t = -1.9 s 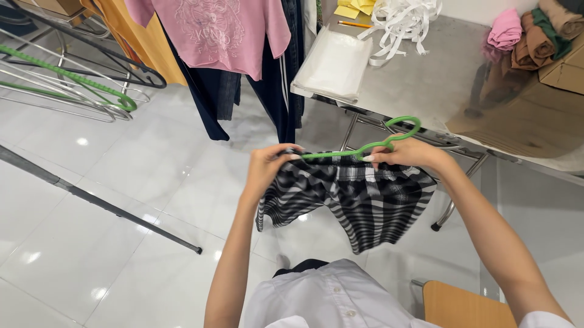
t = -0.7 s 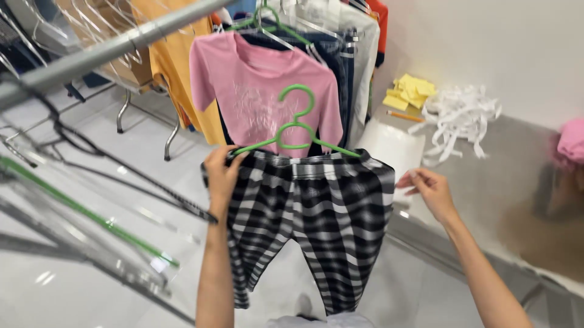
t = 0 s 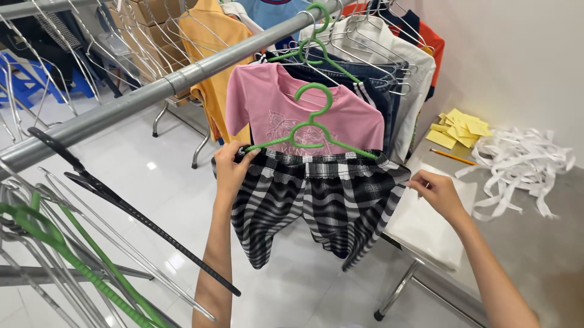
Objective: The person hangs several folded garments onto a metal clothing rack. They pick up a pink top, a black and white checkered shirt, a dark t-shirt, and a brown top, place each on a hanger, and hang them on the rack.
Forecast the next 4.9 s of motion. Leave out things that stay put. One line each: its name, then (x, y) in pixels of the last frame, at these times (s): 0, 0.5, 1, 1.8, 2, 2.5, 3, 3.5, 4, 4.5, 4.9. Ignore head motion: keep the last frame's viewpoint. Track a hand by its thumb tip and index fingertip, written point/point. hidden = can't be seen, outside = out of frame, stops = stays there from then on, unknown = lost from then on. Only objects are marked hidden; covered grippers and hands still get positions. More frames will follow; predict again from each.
black and white checkered pants: (310, 196) (307, 193) (305, 188) (308, 158) (310, 160) (319, 204) stops
green plastic hanger: (310, 132) (302, 124) (306, 94) (291, 69) (289, 67) (282, 76) (282, 76) hidden hidden hidden hidden
left hand: (258, 150)/(251, 147) (254, 143)/(246, 140) (244, 126)/(245, 126) (279, 144)/(285, 144) (276, 147)/(283, 148) (263, 171)/(271, 170) (316, 287)/(324, 283) outside outside outside outside
right hand: (407, 183)/(411, 187) (401, 176)/(401, 159) (362, 147)/(363, 142) (338, 119)/(347, 105) (347, 119)/(354, 105) (400, 160)/(395, 159) outside/(480, 327) outside outside outside outside

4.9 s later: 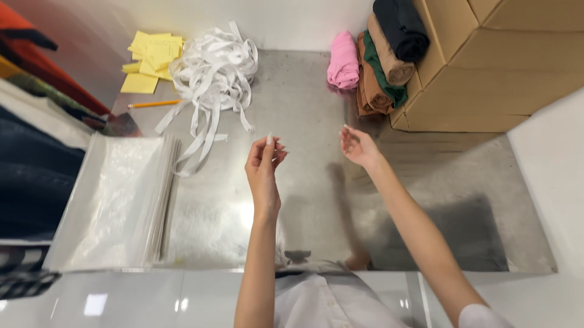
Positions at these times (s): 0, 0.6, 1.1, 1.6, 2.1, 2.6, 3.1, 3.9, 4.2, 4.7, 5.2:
pink lace-trimmed top: (343, 62) (343, 62) (343, 62) (307, 166) (314, 211) (317, 267) outside outside outside outside outside
left hand: (270, 139)/(278, 141) (259, 110)/(267, 113) (269, 112)/(276, 116) (312, 170)/(293, 162) (318, 227)/(316, 225) outside/(335, 291) outside outside outside outside outside
right hand: (348, 128)/(346, 126) (340, 97)/(340, 100) (341, 93)/(346, 97) (328, 140)/(336, 144) (349, 218)/(350, 201) (329, 285)/(330, 257) outside outside outside outside outside

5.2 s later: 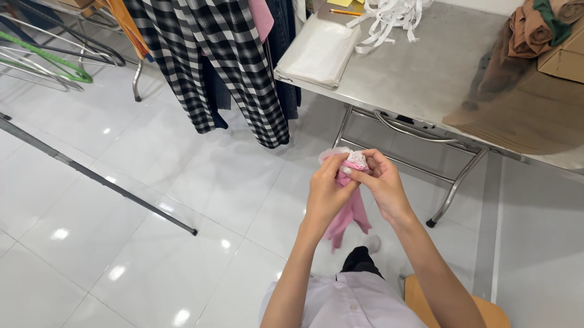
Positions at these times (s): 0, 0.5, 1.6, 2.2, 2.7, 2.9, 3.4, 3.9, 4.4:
pink lace-trimmed top: (349, 196) (338, 183) (286, 122) (234, 126) (155, 106) (151, 104) (149, 104) (207, 91) (345, 107)
silver wire hanger: hidden hidden hidden hidden (48, 41) (41, 34) (36, 12) outside outside
left hand: (360, 179)/(350, 156) (354, 166)/(349, 148) (218, 154)/(221, 160) (130, 127)/(129, 131) (119, 74)/(124, 79) (124, 68)/(128, 74) (119, 67)/(129, 76) (165, 66)/(172, 74) (327, 63)/(326, 76)
right hand: (345, 173)/(353, 155) (348, 164)/(352, 143) (335, 53)/(333, 51) (254, 33)/(246, 28) (120, 62)/(110, 51) (119, 66)/(119, 64) (94, 49)/(116, 56) (218, 49)/(231, 58) (353, 83)/(361, 94)

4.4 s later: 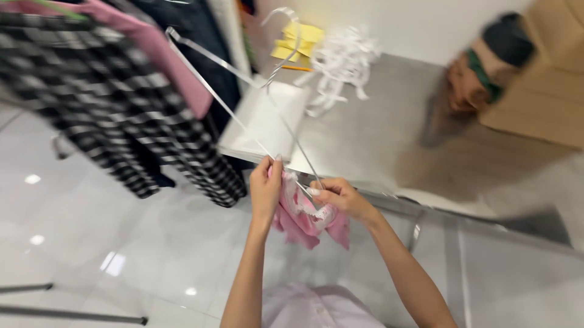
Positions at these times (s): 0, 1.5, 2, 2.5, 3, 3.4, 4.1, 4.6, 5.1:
pink lace-trimmed top: (306, 219) (371, 220) (367, 220) (378, 216) (388, 224) (408, 225) (372, 207) (368, 219) (369, 218)
silver wire hanger: (260, 105) (445, 207) (425, 195) (421, 201) (429, 201) (434, 192) (399, 178) (383, 192) (403, 182)
left hand: (279, 161)/(279, 174) (327, 160)/(323, 170) (316, 149)/(316, 159) (318, 150)/(319, 158) (347, 164)/(343, 164) (355, 179)/(352, 175) (326, 165)/(326, 168) (307, 177)/(311, 176) (316, 172)/(322, 172)
right hand: (312, 192)/(322, 204) (452, 197)/(444, 215) (425, 203)/(437, 224) (422, 211)/(426, 229) (416, 204)/(419, 219) (423, 189)/(418, 197) (445, 205)/(448, 204) (462, 207)/(460, 207) (456, 212)/(455, 209)

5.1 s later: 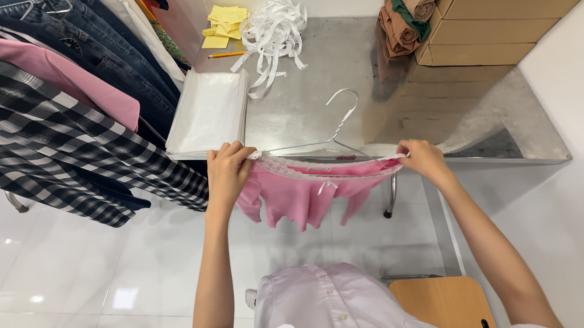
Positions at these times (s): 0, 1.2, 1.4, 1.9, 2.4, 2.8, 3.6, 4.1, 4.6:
pink lace-trimmed top: (315, 187) (311, 187) (310, 192) (264, 202) (144, 170) (53, 147) (160, 186) stops
silver wire hanger: (330, 144) (310, 129) (289, 136) (180, 152) outside outside outside hidden hidden
left hand: (250, 157)/(255, 156) (230, 160)/(236, 160) (219, 168)/(222, 170) (155, 186)/(142, 172) outside outside outside (197, 93)/(201, 91) (324, 51)/(326, 54)
right hand: (401, 159)/(401, 156) (387, 139)/(382, 126) (375, 151)/(379, 156) (263, 151)/(282, 157) (100, 116)/(110, 128) outside (77, 97)/(65, 70) (310, 71)/(313, 65) (441, 72)/(447, 70)

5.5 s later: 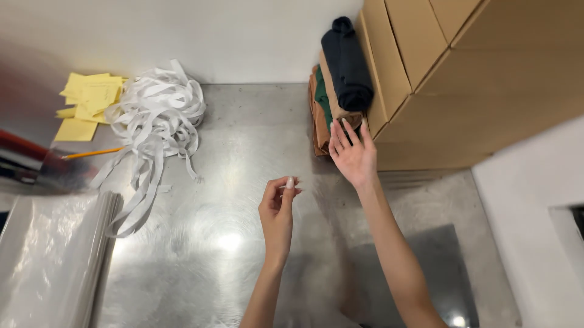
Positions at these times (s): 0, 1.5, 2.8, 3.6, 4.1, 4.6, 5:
dark t-shirt: (347, 66) (243, 231) outside outside outside outside outside
left hand: (292, 181)/(299, 180) (224, 252)/(215, 227) outside outside outside outside outside
right hand: (362, 123)/(344, 120) (238, 293)/(259, 246) outside outside outside outside outside

